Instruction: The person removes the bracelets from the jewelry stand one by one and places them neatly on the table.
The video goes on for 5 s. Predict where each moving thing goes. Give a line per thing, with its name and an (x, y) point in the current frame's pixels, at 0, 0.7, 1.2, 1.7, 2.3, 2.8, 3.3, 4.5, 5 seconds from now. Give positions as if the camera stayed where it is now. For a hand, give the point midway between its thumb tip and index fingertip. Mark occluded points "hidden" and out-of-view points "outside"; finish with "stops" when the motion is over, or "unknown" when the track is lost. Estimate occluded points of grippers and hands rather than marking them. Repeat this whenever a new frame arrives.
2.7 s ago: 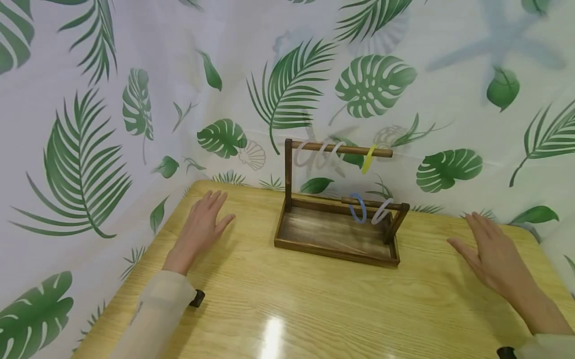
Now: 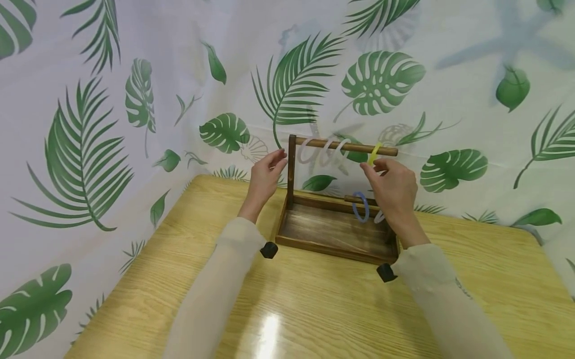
yellow bracelet: (373, 157) (377, 156) (378, 156) (385, 158) (409, 162) (429, 170) (436, 181) (369, 246) (351, 257)
right hand: (369, 165) (373, 167) (376, 167) (388, 165) (413, 167) (431, 176) (442, 189) (382, 248) (363, 258)

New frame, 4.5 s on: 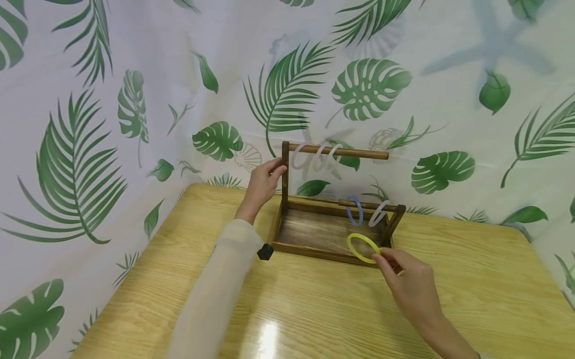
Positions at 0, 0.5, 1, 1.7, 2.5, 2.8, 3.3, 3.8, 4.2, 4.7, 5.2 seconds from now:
yellow bracelet: (364, 248) (346, 261) (331, 273) (317, 285) (317, 292) (317, 294) (317, 297) stops
right hand: (376, 250) (358, 260) (344, 267) (331, 276) (332, 279) (332, 281) stops

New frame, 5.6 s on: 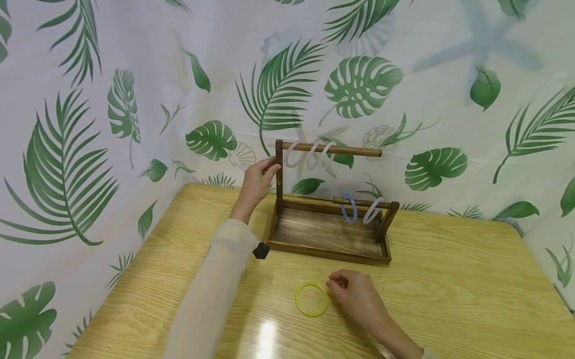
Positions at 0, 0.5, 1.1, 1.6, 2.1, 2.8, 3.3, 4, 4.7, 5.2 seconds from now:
right hand: (332, 274) (337, 258) (344, 234) (347, 220) (348, 204) (342, 185) (335, 175) (327, 166) stops

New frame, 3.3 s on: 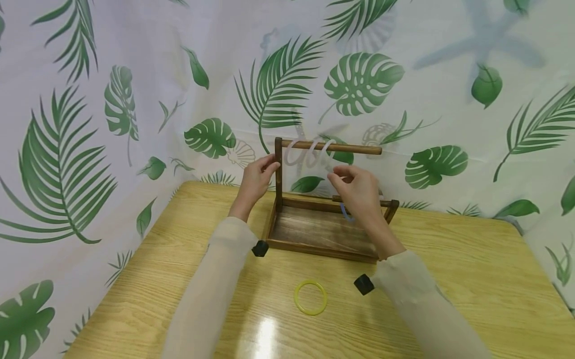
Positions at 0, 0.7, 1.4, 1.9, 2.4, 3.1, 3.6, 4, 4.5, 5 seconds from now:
white bracelet: (323, 155) (323, 155) (322, 154) (325, 154) (329, 154) (336, 154) (345, 155) (350, 155) (358, 155) (367, 155)
right hand: (335, 173) (327, 164) (323, 160) (324, 161) (328, 162) (337, 162) (345, 162) (350, 161) (356, 161) (365, 161)

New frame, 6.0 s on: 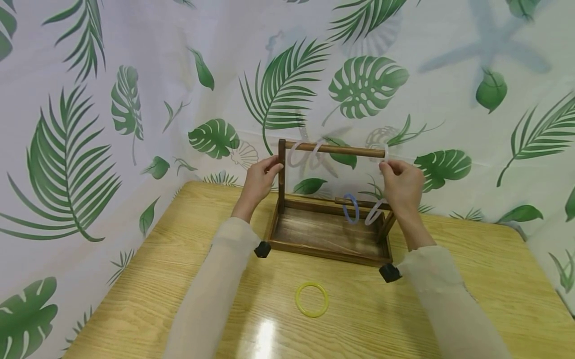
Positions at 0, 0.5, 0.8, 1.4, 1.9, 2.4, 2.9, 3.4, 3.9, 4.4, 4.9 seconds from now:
white bracelet: (386, 159) (394, 161) (399, 162) (404, 166) (399, 177) (391, 194) (380, 212) (373, 229) (365, 244) (356, 256) (346, 271)
right hand: (383, 165) (389, 167) (394, 171) (397, 175) (397, 184) (393, 199) (383, 219) (377, 236) (368, 248) (361, 258) (353, 270)

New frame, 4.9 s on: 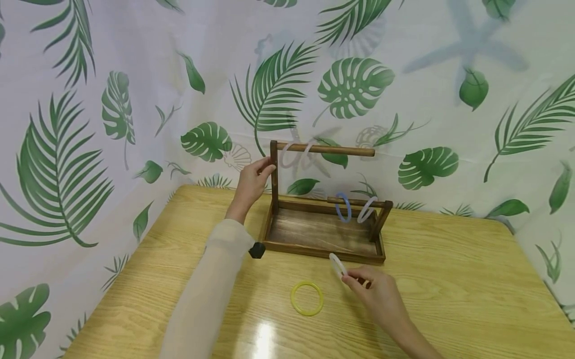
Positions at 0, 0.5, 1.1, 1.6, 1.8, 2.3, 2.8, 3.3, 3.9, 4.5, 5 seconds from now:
white bracelet: (340, 268) (337, 279) (336, 286) (339, 289) (340, 290) (342, 298) (342, 302) (342, 303) stops
right hand: (346, 268) (345, 274) (346, 278) (351, 280) (354, 282) (357, 287) (357, 289) (358, 290) (359, 289) (360, 269) (363, 243)

